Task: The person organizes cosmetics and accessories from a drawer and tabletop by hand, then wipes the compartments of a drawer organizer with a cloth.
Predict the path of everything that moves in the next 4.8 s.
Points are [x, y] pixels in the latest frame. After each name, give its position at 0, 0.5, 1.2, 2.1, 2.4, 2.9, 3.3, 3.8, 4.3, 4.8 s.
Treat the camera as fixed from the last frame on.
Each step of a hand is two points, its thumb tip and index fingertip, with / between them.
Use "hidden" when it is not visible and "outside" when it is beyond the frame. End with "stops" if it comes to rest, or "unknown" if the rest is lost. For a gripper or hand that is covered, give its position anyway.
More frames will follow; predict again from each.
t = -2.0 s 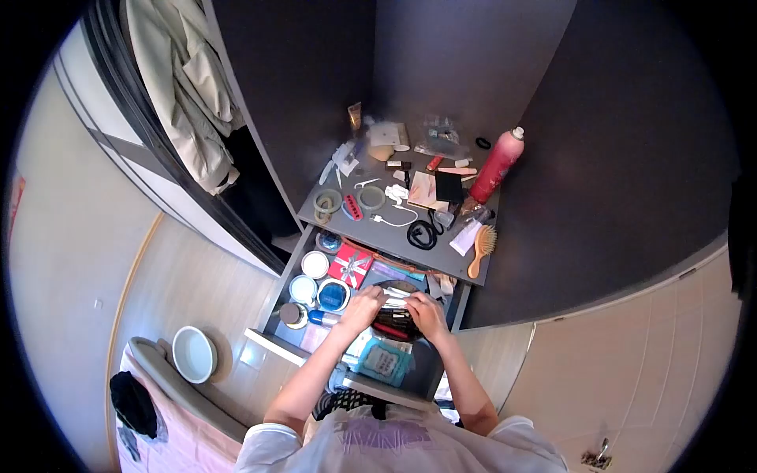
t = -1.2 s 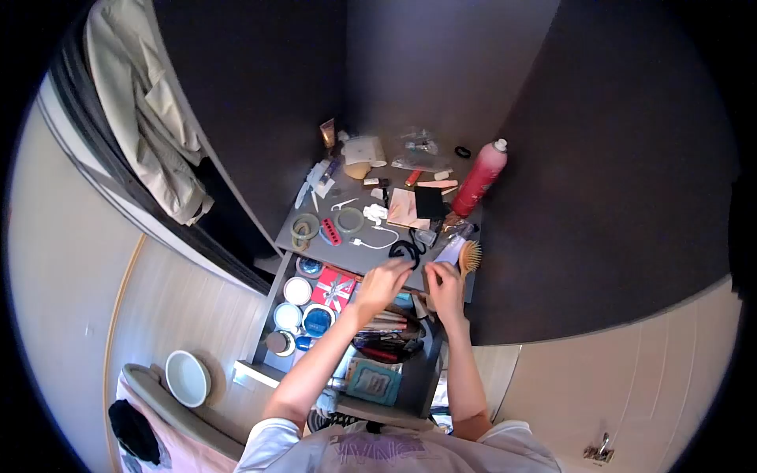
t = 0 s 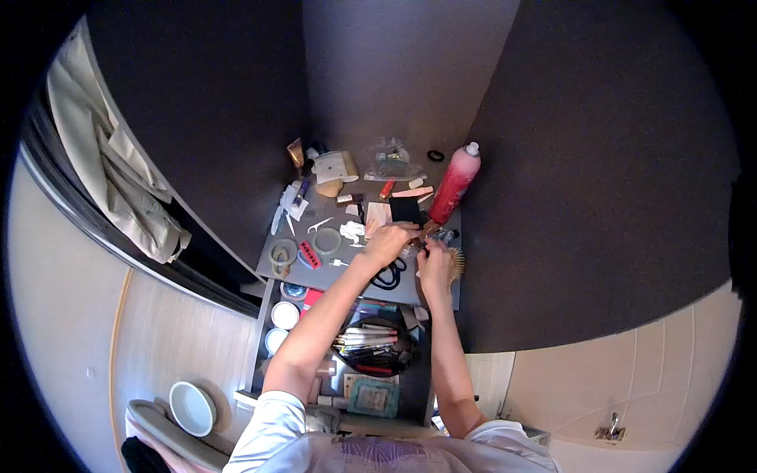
slim dark cosmetic pencil: [418, 242] [395, 284] [368, 326] hidden hidden hidden hidden hidden hidden hidden
purple cosmetic tube: [303, 190] [303, 190] [303, 190] [303, 190] [303, 190] [304, 189] [304, 192] [305, 198] [355, 291] [382, 344]
left hand: [406, 240]/[417, 233] [383, 288]/[384, 282] [357, 332]/[357, 329] [334, 299]/[335, 295] [305, 245]/[303, 239] [299, 205]/[295, 193] [300, 202]/[296, 194] [295, 209]/[292, 205] [339, 307]/[339, 293] [368, 353]/[369, 344]
right hand: [425, 252]/[428, 240] [408, 289]/[408, 282] [379, 330]/[378, 323] [351, 297]/[350, 292] [323, 238]/[322, 230] [309, 182]/[303, 175] [309, 187]/[301, 185] [310, 196]/[303, 189] [361, 301]/[360, 289] [390, 353]/[388, 343]

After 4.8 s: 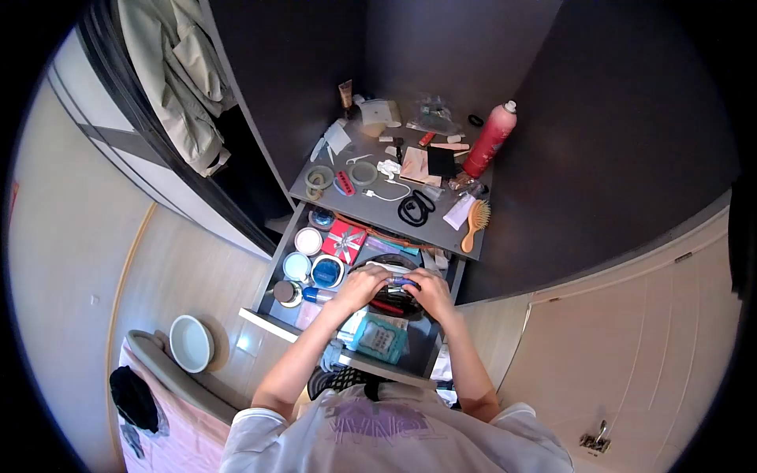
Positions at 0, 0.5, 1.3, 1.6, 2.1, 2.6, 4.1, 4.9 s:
black-capped cosmetic bottle: [351, 114] [351, 114] [351, 114] [351, 114] [353, 112] [355, 115] [389, 271] [387, 279]
left hand: [385, 285]/[387, 276] [382, 291]/[383, 285] [358, 217]/[357, 210] [345, 158]/[343, 154] [352, 117]/[350, 112] [350, 120]/[350, 117] [383, 274]/[385, 268] [376, 285]/[380, 277]
right hand: [406, 288]/[407, 278] [403, 293]/[404, 285] [377, 212]/[378, 206] [360, 154]/[361, 148] [356, 111]/[354, 102] [360, 115]/[356, 105] [397, 278]/[397, 269] [395, 281]/[395, 276]

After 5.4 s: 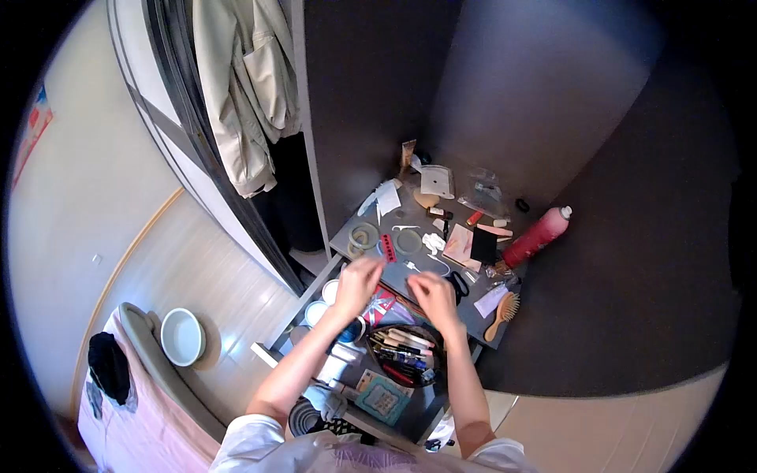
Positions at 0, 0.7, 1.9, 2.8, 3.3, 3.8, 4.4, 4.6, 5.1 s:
slim white cosmetic tube: hidden [375, 196] [359, 212] [407, 337] [411, 343] [412, 343] [418, 344] [424, 350] [424, 350]
left hand: [380, 269]/[380, 262] [373, 211]/[374, 210] [353, 218]/[357, 214] [383, 333]/[388, 326] [394, 335]/[396, 331] [397, 339]/[396, 337] [405, 340]/[406, 337] [441, 332]/[443, 325] [479, 309]/[483, 298]
right hand: [414, 283]/[413, 279] [388, 203]/[388, 189] [409, 204]/[407, 192] [429, 344]/[428, 335] [430, 352]/[433, 345] [428, 354]/[430, 347] [430, 353]/[432, 349] [457, 344]/[457, 340] [484, 322]/[493, 311]

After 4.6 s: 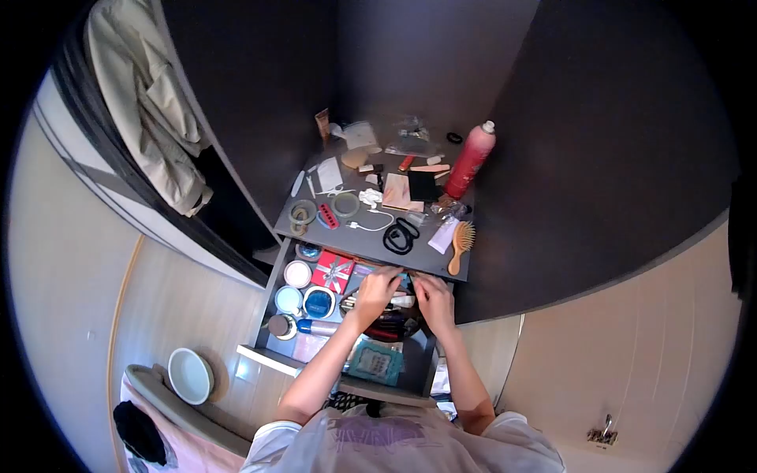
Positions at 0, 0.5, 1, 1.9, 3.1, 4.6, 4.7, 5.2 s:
lilac squeeze tube: [444, 234] [443, 235] [441, 232] [441, 255] [376, 350] [376, 291] [380, 285] hidden
left hand: [400, 279]/[400, 271] [432, 246]/[433, 234] [429, 241]/[427, 233] [417, 274]/[419, 263] [356, 351]/[360, 342] [357, 299]/[359, 292] [359, 273]/[361, 262] [386, 192]/[383, 184]
right hand: [418, 285]/[418, 281] [442, 257]/[448, 244] [439, 251]/[443, 240] [447, 271]/[452, 259] [393, 349]/[391, 343] [398, 299]/[399, 297] [402, 273]/[404, 271] [417, 194]/[427, 186]

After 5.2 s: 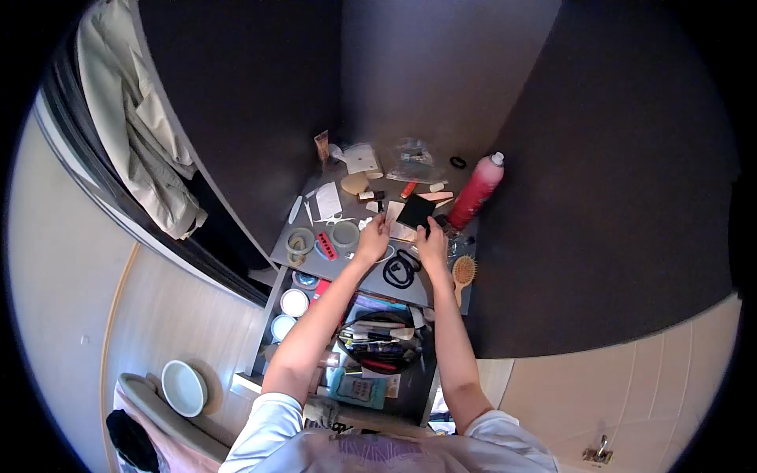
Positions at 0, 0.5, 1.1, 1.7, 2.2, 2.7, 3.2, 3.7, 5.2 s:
black rectangular makeup case: [415, 212] [413, 210] [412, 203] [389, 262] [379, 331] [351, 319] [329, 303] [331, 304] [323, 300]
left hand: [387, 223]/[385, 214] [390, 218]/[389, 207] [406, 229]/[399, 209] [395, 290]/[364, 243] [363, 331]/[357, 322] [333, 320]/[327, 311] [309, 299]/[309, 290] [314, 305]/[312, 295] [385, 224]/[386, 219]
right hand: [420, 227]/[430, 217] [415, 223]/[430, 215] [423, 213]/[432, 202] [402, 272]/[404, 258] [397, 330]/[398, 315] [364, 332]/[372, 313] [341, 313]/[347, 299] [345, 310]/[350, 299] [422, 226]/[429, 224]

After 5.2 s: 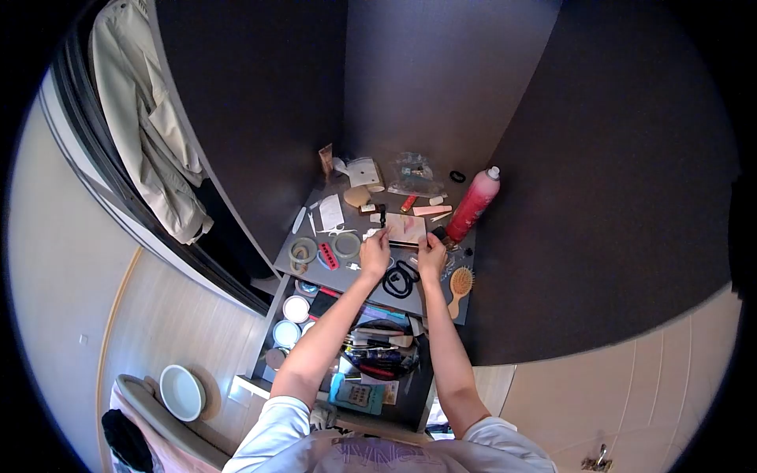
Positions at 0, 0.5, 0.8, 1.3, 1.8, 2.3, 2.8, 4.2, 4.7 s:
pink marbled makeup palette: [406, 229] [405, 235] [380, 278] [332, 332] [322, 311] [327, 307] stops
left hand: [385, 235]/[386, 231] [384, 244]/[381, 238] [359, 296]/[354, 287] [310, 349]/[306, 339] [297, 315]/[297, 307] [305, 308]/[305, 303] [308, 306]/[310, 304] [348, 218]/[348, 208] [353, 214]/[356, 199]
right hand: [421, 237]/[427, 236] [424, 250]/[431, 242] [403, 296]/[409, 286] [355, 350]/[357, 339] [335, 328]/[338, 318] [334, 325]/[334, 317] [340, 321]/[337, 319] [372, 191]/[376, 187] [374, 194]/[380, 188]

